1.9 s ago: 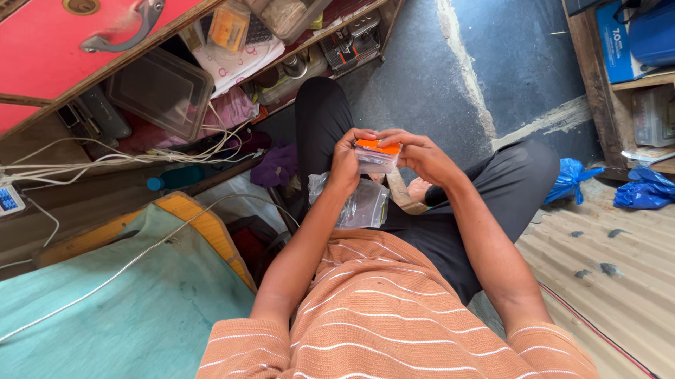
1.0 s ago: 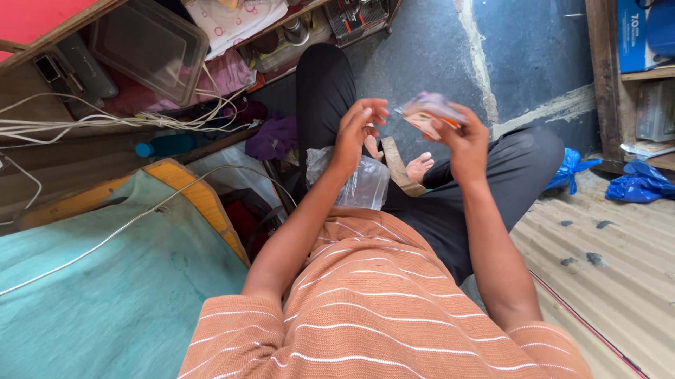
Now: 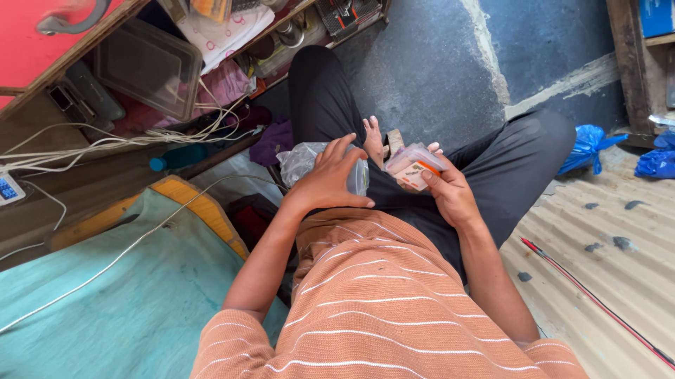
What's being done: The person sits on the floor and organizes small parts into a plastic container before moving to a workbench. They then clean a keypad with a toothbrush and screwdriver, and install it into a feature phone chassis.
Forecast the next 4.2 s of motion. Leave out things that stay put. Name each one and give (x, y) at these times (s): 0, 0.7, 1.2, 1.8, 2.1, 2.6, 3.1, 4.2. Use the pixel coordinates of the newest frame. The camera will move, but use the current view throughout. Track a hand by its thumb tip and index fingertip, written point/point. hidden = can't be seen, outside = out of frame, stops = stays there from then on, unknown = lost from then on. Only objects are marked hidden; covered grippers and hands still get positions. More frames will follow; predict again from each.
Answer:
stack of small orange and white packets: (415, 168) (387, 176) (360, 166) (386, 148) (401, 135) (390, 136) (401, 137) (384, 147)
clear plastic bag with red logo: (320, 168) (324, 161) (348, 153) (384, 124) (406, 129) (402, 126) (394, 117) (376, 121)
left hand: (367, 208)/(363, 158) (382, 199)/(389, 135) (408, 181)/(443, 159) (386, 138)/(389, 128) (408, 161)/(407, 148) (378, 124)/(390, 118) (356, 114)/(371, 103) (372, 123)/(362, 110)
right hand: (427, 172)/(420, 155) (395, 177)/(390, 156) (395, 167)/(394, 155) (408, 151)/(398, 141) (419, 150)/(418, 134) (405, 155)/(408, 146) (419, 153)/(426, 139) (394, 164)/(386, 161)

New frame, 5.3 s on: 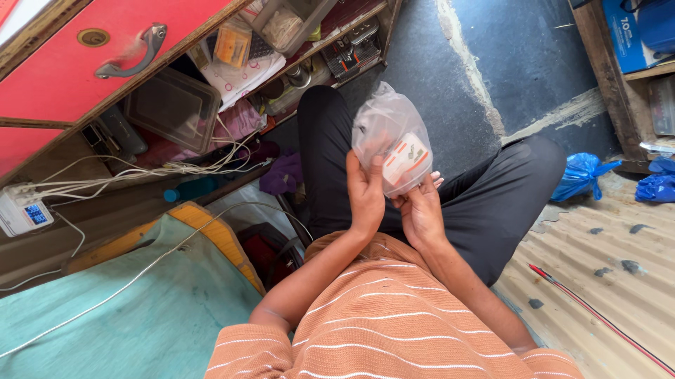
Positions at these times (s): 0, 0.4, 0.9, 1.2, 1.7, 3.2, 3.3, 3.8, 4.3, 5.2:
stack of small orange and white packets: (405, 160) (402, 142) (389, 148) (390, 153) (396, 143) (388, 179) (389, 183) (390, 184) (411, 178) hidden
clear plastic bag with red logo: (390, 140) (406, 145) (399, 162) (405, 166) (404, 161) (390, 181) (390, 183) (391, 182) (411, 175) (382, 142)
clear plastic compartment box: (290, 23) (290, 23) (290, 23) (290, 23) (290, 23) (290, 23) (290, 23) (290, 23) (298, 7) (345, 130)
left hand: (378, 158)/(374, 143) (411, 177)/(405, 153) (391, 158)/(392, 141) (400, 173)/(396, 155) (400, 169)/(389, 146) (385, 183)/(379, 147) (387, 174)/(386, 166) (391, 157)/(393, 161) (273, 7)/(267, 27) (286, 165)/(290, 149)
right hand: (406, 177)/(403, 169) (415, 167)/(407, 172) (402, 178)/(397, 176) (410, 181)/(413, 164) (395, 182)/(396, 177) (407, 181)/(407, 172) (405, 178)/(406, 176) (398, 180)/(398, 174) (414, 167)/(428, 160) (401, 126)/(394, 106)

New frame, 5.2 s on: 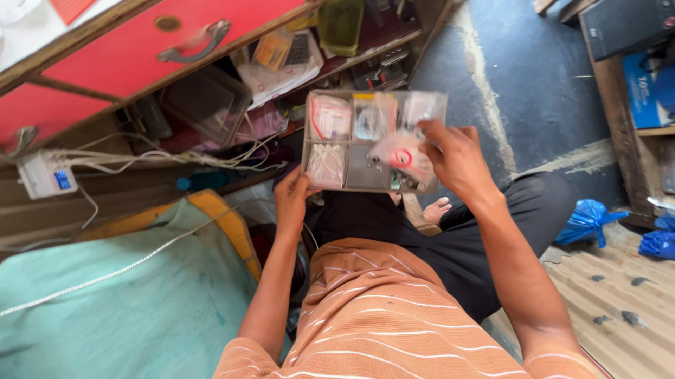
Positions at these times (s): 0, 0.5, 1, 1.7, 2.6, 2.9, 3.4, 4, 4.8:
clear plastic bag with red logo: (404, 158) (394, 191) (395, 185) (418, 188) (424, 207) (421, 203) (417, 206) (423, 207) (425, 206)
clear plastic compartment box: (373, 141) (373, 163) (373, 161) (377, 158) (390, 173) (385, 171) (381, 173) (390, 175) (394, 174)
small orange packet bundle: (272, 49) (272, 49) (272, 49) (272, 49) (281, 59) (285, 63) (376, 195) (389, 194) (384, 190)
left hand: (306, 168)/(312, 153) (303, 192)/(303, 173) (305, 190)/(308, 173) (311, 184)/(315, 168) (275, 20)/(255, 13) (295, 39)/(269, 19) (368, 203)/(366, 185) (374, 204)/(389, 186) (268, 106)/(245, 102)
right hand: (424, 146)/(421, 126) (409, 187)/(404, 179) (397, 203)/(389, 193) (452, 180)/(459, 162) (449, 164)/(457, 143) (443, 158)/(449, 140) (436, 162)/(446, 138) (446, 162)/(453, 139) (450, 161)/(457, 139)

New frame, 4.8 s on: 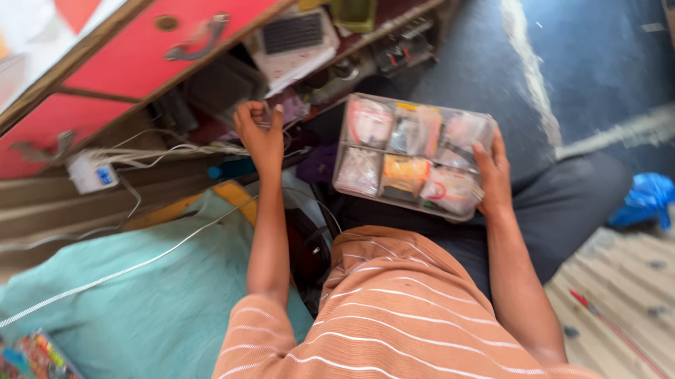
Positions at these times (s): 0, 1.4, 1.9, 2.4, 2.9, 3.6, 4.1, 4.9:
clear plastic compartment box: (413, 158) (407, 157) (401, 158) (402, 157) (403, 158) (399, 164) (394, 169) (393, 171)
translucent plastic lid: (224, 89) (243, 113) (400, 171) (400, 161) (403, 156) (400, 162) (395, 167) (393, 168)
left hand: (281, 94)/(258, 92) (242, 169)/(234, 163) (316, 158)/(327, 137) (348, 136)/(337, 110) (347, 128)/(337, 103) (347, 128)/(339, 99) (342, 117)/(344, 101) (342, 110)/(344, 108)
right hand: (475, 142)/(485, 116) (472, 139)/(477, 117) (468, 137)/(477, 112) (495, 132)/(477, 109) (497, 130)/(485, 104) (474, 144)/(476, 114) (457, 142)/(464, 117) (452, 134)/(453, 118)

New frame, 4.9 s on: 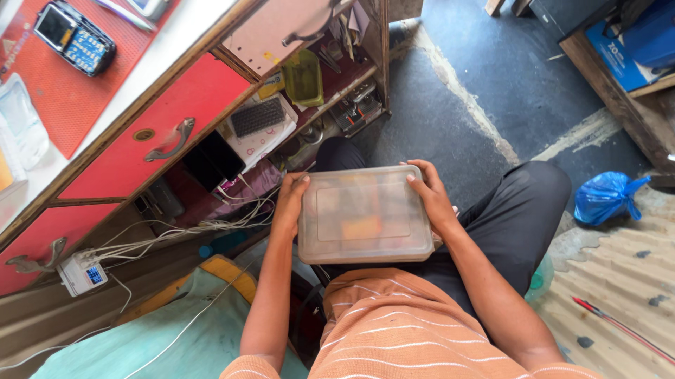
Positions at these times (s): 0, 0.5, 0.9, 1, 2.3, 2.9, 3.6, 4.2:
clear plastic compartment box: (365, 216) (366, 217) (367, 218) (367, 218) (354, 202) (372, 197) stops
translucent plastic lid: (365, 213) (366, 214) (367, 215) (366, 215) (354, 199) (372, 194) stops
left hand: (308, 172)/(311, 170) (314, 174)/(316, 164) (313, 189)/(300, 178) (317, 204)/(306, 194) (308, 216)/(287, 199) (332, 226)/(305, 206) (339, 233)/(308, 214) (348, 224)/(311, 202)
right hand: (407, 174)/(405, 160) (408, 175)/(406, 159) (411, 179)/(408, 166) (414, 190)/(410, 178) (408, 216)/(416, 188) (445, 186)/(451, 185) (446, 188)/(449, 184) (435, 175)/(450, 169)

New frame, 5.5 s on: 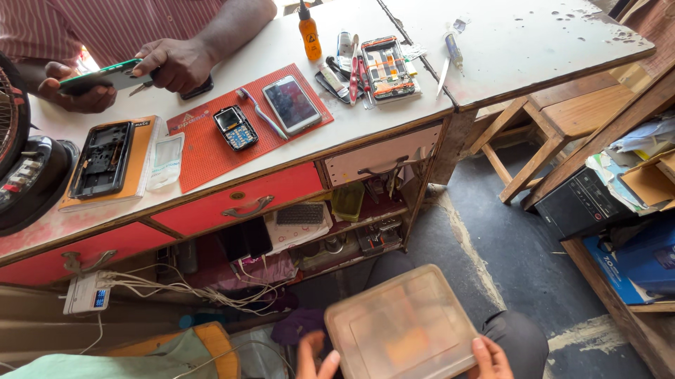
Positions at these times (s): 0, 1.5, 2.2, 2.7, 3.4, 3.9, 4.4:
clear plastic compartment box: (406, 330) (376, 345) (544, 282) (674, 364) hidden hidden hidden
translucent plastic lid: (406, 327) (376, 343) (546, 281) outside hidden hidden hidden
left hand: (339, 337)/(316, 311) (366, 272)/(363, 257) (330, 258)/(321, 257) unknown
right hand: (475, 325)/(476, 323) (427, 285)/(420, 279) (588, 340)/(573, 323) (661, 360)/(640, 354) (604, 248)/(601, 249) (531, 208)/(513, 214) (479, 199)/(471, 210)

